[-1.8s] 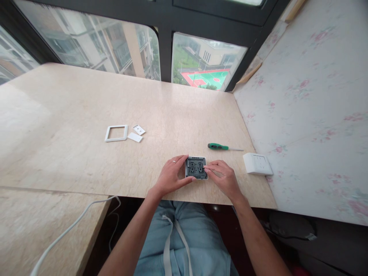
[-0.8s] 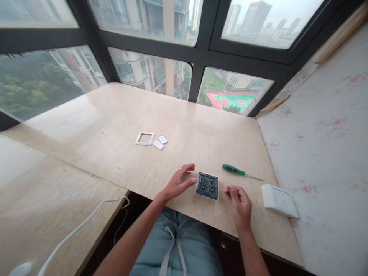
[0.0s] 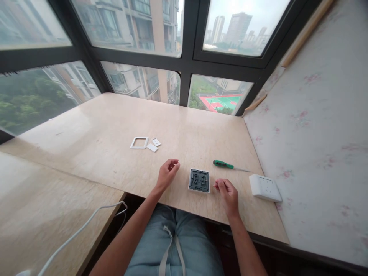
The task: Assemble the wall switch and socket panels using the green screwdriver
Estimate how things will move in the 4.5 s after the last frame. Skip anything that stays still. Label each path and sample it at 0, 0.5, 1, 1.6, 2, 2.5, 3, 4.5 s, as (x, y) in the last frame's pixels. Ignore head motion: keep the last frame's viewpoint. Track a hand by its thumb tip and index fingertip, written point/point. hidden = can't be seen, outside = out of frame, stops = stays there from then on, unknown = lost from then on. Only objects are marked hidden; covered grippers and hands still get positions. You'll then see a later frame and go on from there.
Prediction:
green screwdriver: (228, 166) (228, 166) (221, 163) (239, 164) (227, 167) (225, 168) (219, 168) (217, 170)
left hand: (180, 163)/(179, 162) (187, 167)/(188, 167) (187, 168)/(189, 167) (201, 191)/(198, 166) (202, 191)/(203, 171) stops
right hand: (219, 180)/(216, 183) (230, 170)/(228, 164) (221, 165)/(214, 161) (239, 165)/(249, 155) (229, 168)/(234, 155) (225, 168)/(230, 156) (214, 170)/(219, 153) (221, 165)/(215, 151)

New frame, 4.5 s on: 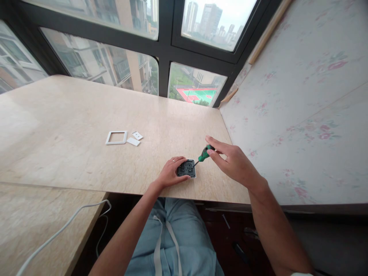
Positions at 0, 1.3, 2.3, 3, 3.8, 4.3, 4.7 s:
right hand: (208, 150)/(201, 139) (208, 154)/(199, 140) (201, 150)/(208, 150) (202, 149)/(202, 145) (198, 146)/(208, 151) (198, 150)/(209, 151) (201, 154)/(196, 143)

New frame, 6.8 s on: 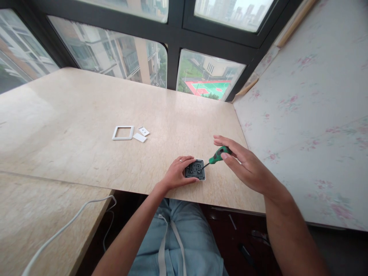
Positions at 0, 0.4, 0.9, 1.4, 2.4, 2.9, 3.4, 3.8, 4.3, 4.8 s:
green screwdriver: (215, 159) (215, 157) (217, 157) (223, 140) (219, 153) (219, 151) (206, 154) (205, 154) (201, 153) (200, 152)
left hand: (198, 181)/(198, 160) (199, 181)/(198, 160) (199, 181)/(197, 161) (199, 184)/(197, 158) (193, 183)/(191, 157) stops
right hand: (222, 154)/(214, 140) (212, 152)/(219, 148) (211, 152)/(222, 151) (226, 141)/(232, 137) (220, 155)/(228, 151) (226, 151)/(237, 137) (213, 154)/(218, 141) (209, 156)/(216, 140) (210, 156)/(206, 140) (206, 153)/(202, 135)

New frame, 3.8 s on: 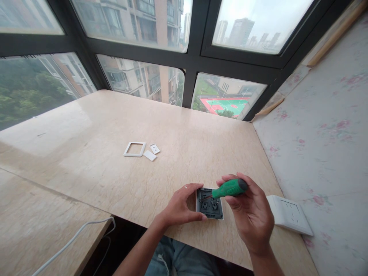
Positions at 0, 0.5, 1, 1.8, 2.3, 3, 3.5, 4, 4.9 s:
green screwdriver: (223, 192) (218, 193) (216, 191) (211, 199) (216, 201) (223, 200) (216, 198) (212, 204) (216, 196)
right hand: (228, 195)/(238, 176) (231, 199)/(225, 177) (224, 194)/(220, 169) (228, 197)/(208, 180) (225, 200)/(214, 173) (222, 189)/(232, 184) (213, 190)/(215, 180) (218, 191)/(205, 174) (214, 188)/(208, 176)

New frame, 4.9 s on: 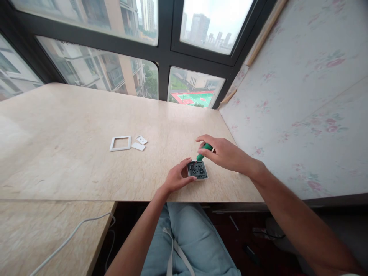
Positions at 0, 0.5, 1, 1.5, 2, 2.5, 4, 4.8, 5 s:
right hand: (200, 150)/(195, 144) (208, 155)/(197, 143) (201, 147)/(207, 145) (197, 150)/(203, 148) (206, 148)/(195, 139) (201, 147)/(200, 142) (206, 152)/(199, 139) (204, 150)/(193, 141) (198, 145)/(193, 142)

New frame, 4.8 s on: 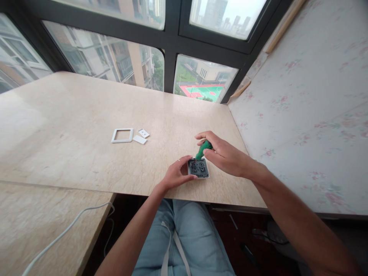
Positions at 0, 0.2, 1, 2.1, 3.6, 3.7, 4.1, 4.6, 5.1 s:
green screwdriver: (201, 153) (201, 151) (205, 154) (205, 153) (211, 135) (211, 139) (211, 145) stops
right hand: (205, 149)/(195, 138) (200, 143)/(194, 139) (200, 147)/(213, 149) (200, 152)/(205, 145) (219, 132)/(221, 133) (217, 138)/(219, 137) (214, 149)/(217, 146) (211, 154)/(213, 148) (206, 168)/(203, 162)

